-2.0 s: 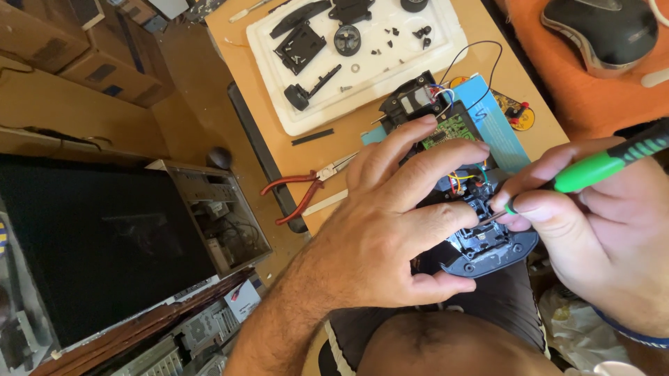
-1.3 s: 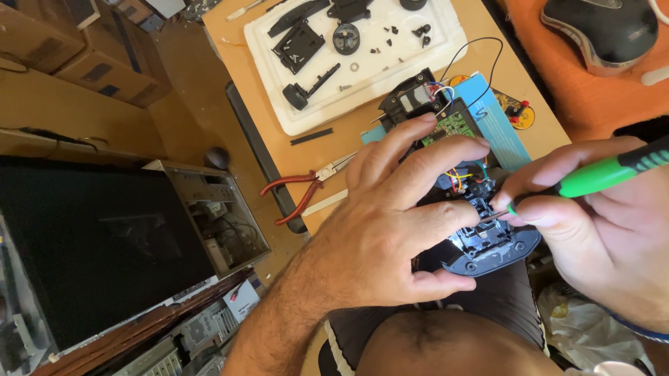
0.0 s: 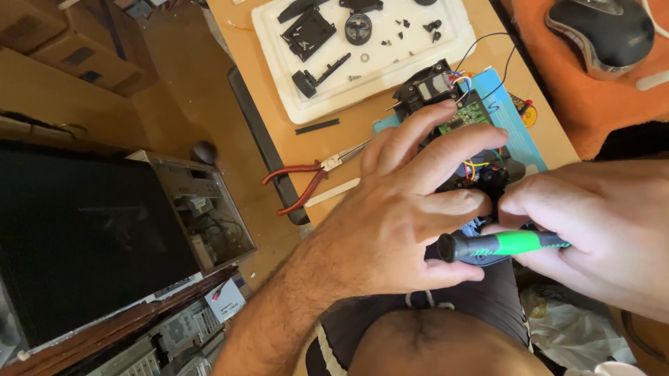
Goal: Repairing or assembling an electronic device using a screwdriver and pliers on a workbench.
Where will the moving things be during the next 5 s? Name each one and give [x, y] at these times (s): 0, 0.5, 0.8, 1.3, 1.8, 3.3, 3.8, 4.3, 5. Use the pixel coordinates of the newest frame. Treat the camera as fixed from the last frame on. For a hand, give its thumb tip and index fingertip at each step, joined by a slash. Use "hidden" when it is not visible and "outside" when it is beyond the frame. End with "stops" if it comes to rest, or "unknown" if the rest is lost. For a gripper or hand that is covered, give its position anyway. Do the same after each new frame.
green and black screwdriver: [516, 243] [519, 269] [500, 270] [508, 281] [508, 277] [560, 207] [557, 207] [558, 211] [559, 218]
left hand: [478, 286]/[467, 223] [473, 285]/[459, 228] [470, 283]/[455, 225] [474, 286]/[457, 226] [476, 284]/[456, 227] [471, 283]/[450, 227] [472, 284]/[454, 228] [470, 282]/[443, 229] [477, 272]/[458, 224]
right hand: [500, 226]/[513, 217] [511, 248]/[488, 237] [528, 235]/[495, 233] [505, 230]/[502, 231] [510, 221]/[509, 225] [515, 222]/[537, 201] [519, 221]/[540, 204] [627, 221]/[605, 214] [531, 251]/[535, 278]

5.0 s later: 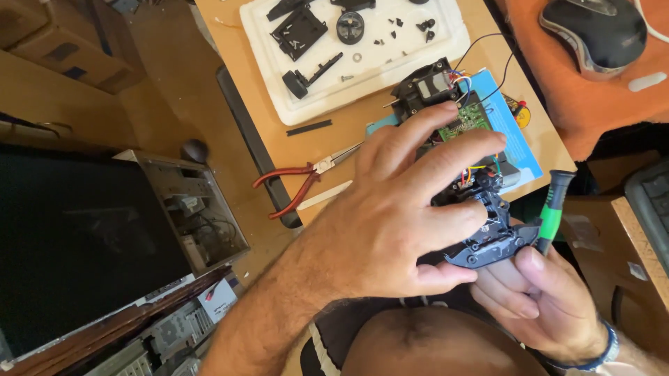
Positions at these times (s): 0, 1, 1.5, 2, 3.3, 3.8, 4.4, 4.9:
green and black screwdriver: [550, 221] [539, 216] [534, 213] [542, 223] [487, 256] [501, 249] hidden hidden
black toy car chassis with circuit board: [467, 165] [472, 162] [471, 163] [476, 162] [475, 162] [489, 164] [476, 157] [476, 157]
left hand: [469, 276]/[449, 229] [470, 255]/[473, 218] [474, 257]/[476, 218] [471, 260]/[475, 219] [475, 251]/[473, 223] [490, 270]/[490, 223] stops
right hand: [522, 255]/[526, 281] [520, 254]/[503, 265] [522, 255]/[514, 282] [559, 249]/[525, 278] [505, 278]/[495, 248] [498, 257]/[503, 242] [485, 233]/[491, 222] [476, 244]/[497, 226]

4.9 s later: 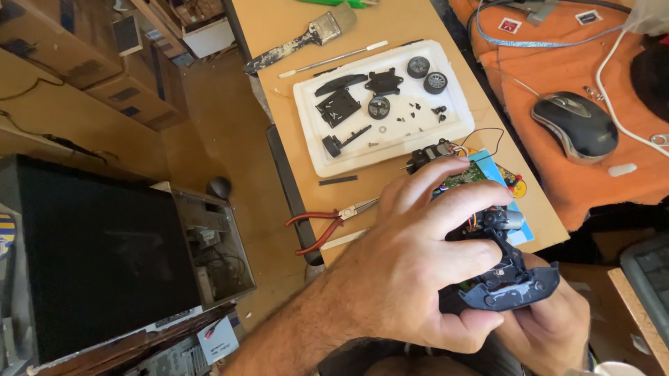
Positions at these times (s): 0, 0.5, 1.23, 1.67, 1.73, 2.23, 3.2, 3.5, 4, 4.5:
left hand: [485, 308]/[484, 274] [481, 310]/[474, 278] [480, 300]/[463, 279] [480, 297]/[466, 273] [479, 297]/[465, 274] [479, 299]/[467, 277] [478, 297]/[471, 274] [471, 291]/[466, 270] [482, 316]/[468, 273] [479, 305]/[474, 273]
right hand: [480, 296]/[500, 281] [476, 304]/[512, 273] [474, 294]/[500, 292] [472, 304]/[497, 283] [474, 304]/[498, 289] [475, 299]/[506, 307] [544, 292]/[516, 294] [480, 308]/[538, 285] [486, 303]/[517, 295] [489, 311]/[540, 274]

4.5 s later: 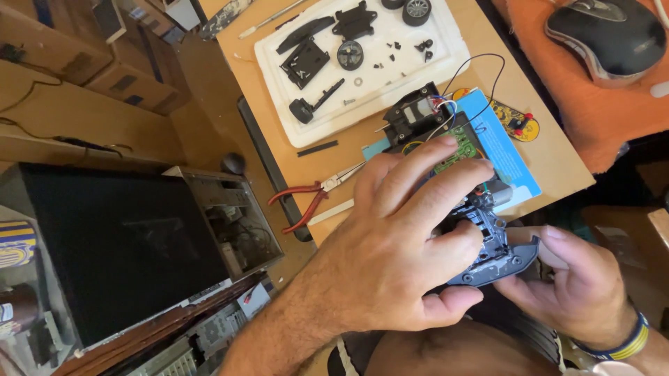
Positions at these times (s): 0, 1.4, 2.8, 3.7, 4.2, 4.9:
green and black screwdriver: hidden [575, 296] [593, 293] [618, 274] [596, 304] [625, 291]
black toy car chassis with circuit board: [462, 183] [437, 182] stops
left hand: [463, 282]/[453, 249] [461, 256]/[434, 248] [475, 249]/[426, 254] [477, 249]/[431, 252] [467, 251]/[428, 250] [469, 246]/[426, 249]
right hand: [497, 273]/[551, 231] [513, 279]/[502, 244] [539, 271]/[509, 240] [554, 271]/[516, 252] [546, 281]/[512, 249] [563, 271]/[530, 249]

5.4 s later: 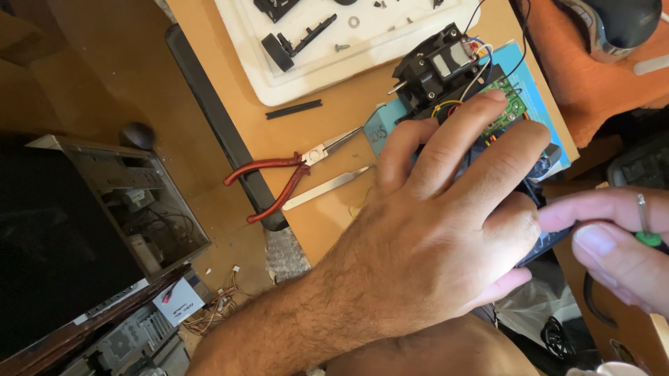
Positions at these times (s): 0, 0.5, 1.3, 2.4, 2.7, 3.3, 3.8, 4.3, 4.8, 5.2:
green and black screwdriver: [649, 239] [656, 236] [653, 251] [663, 243] [659, 248] [612, 307] [629, 317] [595, 310] [596, 298] [567, 297]
left hand: [517, 227]/[489, 228] [513, 247]/[492, 226] [522, 222]/[497, 222] [519, 194]/[491, 227] [520, 194]/[493, 223] [498, 189]/[487, 232] [499, 184]/[483, 231] [495, 181]/[479, 231] [507, 183]/[485, 223] [511, 180]/[484, 224]
right hand: [584, 235]/[535, 223] [596, 239]/[534, 217] [586, 241]/[540, 221] [594, 236]/[548, 216] [591, 243]/[543, 222] [561, 261]/[559, 250] [594, 309]/[538, 221] [579, 349]/[528, 219] [543, 269]/[521, 210] [558, 244]/[521, 207]

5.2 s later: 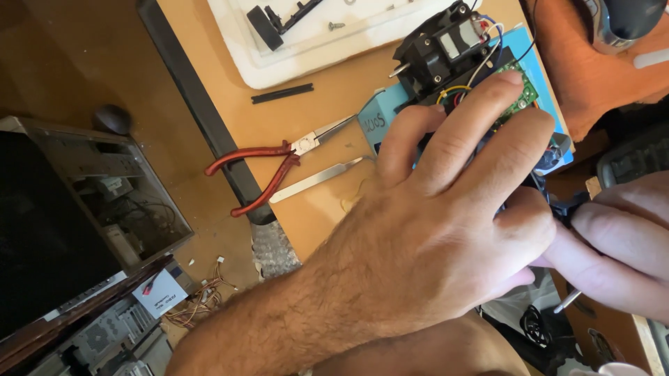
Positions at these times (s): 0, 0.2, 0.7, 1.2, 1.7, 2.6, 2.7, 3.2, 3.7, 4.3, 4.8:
green and black screwdriver: [570, 300] [569, 295] [581, 300] [580, 296] [595, 290] [588, 291] [587, 289] [598, 286] [573, 280] [565, 275] [561, 272]
black toy car chassis with circuit board: [498, 132] [497, 132] [496, 131] [494, 135] [488, 136] [490, 138] [488, 137] [487, 137] [466, 136] [491, 135] [493, 132]
left hand: [527, 179]/[496, 226] [522, 178]/[494, 228] [511, 186]/[490, 242] [520, 214]/[492, 224] [546, 239]/[497, 225] [569, 226]/[513, 216] [566, 237]/[511, 217] [542, 228]/[506, 227] [532, 289]/[514, 199] [626, 285]/[557, 178] [632, 280]/[542, 193]
right hand: [561, 244]/[525, 205] [556, 242]/[523, 209] [560, 329]/[516, 206] [555, 319]/[513, 209] [521, 255]/[530, 225] [535, 265]/[517, 208] [537, 270]/[519, 211] [535, 268]/[516, 210] [518, 228]/[567, 246] [524, 243]/[531, 202] [519, 245]/[529, 198]

